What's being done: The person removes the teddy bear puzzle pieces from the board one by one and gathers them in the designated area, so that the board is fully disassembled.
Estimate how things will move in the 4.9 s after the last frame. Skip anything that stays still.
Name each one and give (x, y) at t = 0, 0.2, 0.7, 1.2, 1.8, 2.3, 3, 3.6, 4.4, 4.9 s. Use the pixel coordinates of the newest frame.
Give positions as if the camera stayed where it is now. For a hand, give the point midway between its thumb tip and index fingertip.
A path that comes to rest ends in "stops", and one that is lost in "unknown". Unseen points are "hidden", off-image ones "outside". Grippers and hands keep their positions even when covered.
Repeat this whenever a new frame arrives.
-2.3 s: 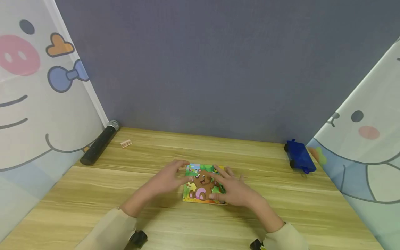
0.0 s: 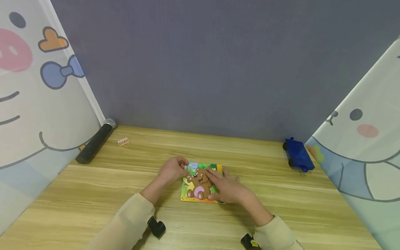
blue and green corner puzzle piece: (193, 168) (193, 168) (193, 168) (193, 167) (187, 166) (175, 167) (159, 166) (147, 166) (131, 162) (125, 162)
left hand: (187, 174) (188, 173) (188, 172) (189, 168) (182, 164) (169, 164) (152, 163) (140, 163) (123, 159) (117, 158)

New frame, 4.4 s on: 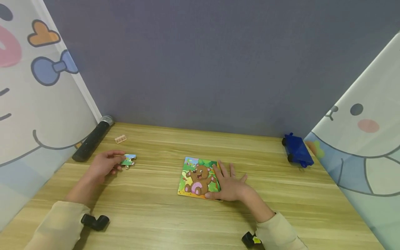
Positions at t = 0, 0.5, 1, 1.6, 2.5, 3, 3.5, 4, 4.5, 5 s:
blue and green corner puzzle piece: (129, 160) (123, 160) (121, 159) stops
left hand: (120, 157) (114, 156) (111, 156) (111, 154) (163, 162) (182, 166) (195, 168) (199, 169) (199, 170) (197, 172)

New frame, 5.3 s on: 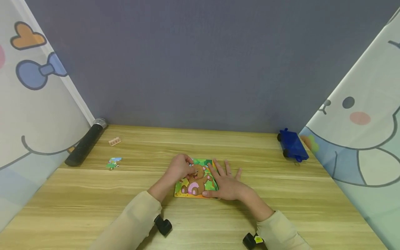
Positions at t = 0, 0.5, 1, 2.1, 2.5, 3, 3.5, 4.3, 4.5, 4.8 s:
green and brown bear-ears puzzle piece: (199, 165) (199, 164) (198, 164) (189, 163) (181, 164) (168, 164) (154, 164) (139, 163) (136, 162) (133, 162)
left hand: (193, 172) (193, 170) (194, 165) (184, 162) (174, 163) (160, 164) (145, 162) (129, 161) (127, 161) (124, 160)

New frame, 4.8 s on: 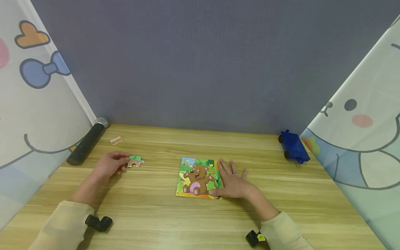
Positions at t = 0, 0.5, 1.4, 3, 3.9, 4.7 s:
left hand: (125, 159) (123, 159) (148, 159) (204, 169) (206, 169) (208, 166)

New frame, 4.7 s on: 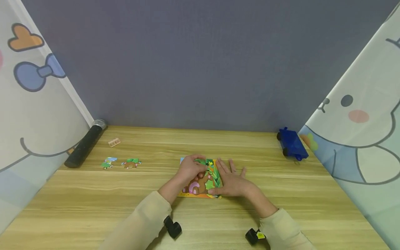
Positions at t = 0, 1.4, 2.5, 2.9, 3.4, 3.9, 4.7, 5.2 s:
green and orange corner puzzle piece: (209, 165) (189, 165) (159, 163) (153, 162) stops
left hand: (207, 166) (184, 165) (151, 163) (145, 161) (143, 161) (144, 161) (177, 174) (184, 177)

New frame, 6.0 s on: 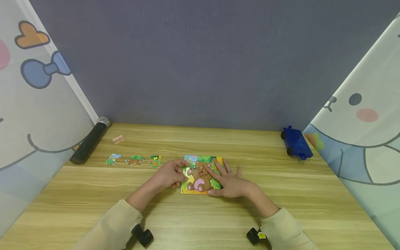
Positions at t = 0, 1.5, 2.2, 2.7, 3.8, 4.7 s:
brown and yellow bear-arm puzzle piece: (191, 172) (180, 170) (158, 171) (138, 170) (110, 175) (111, 175)
left hand: (187, 176) (172, 168) (150, 168) (130, 169) (104, 172) (110, 169)

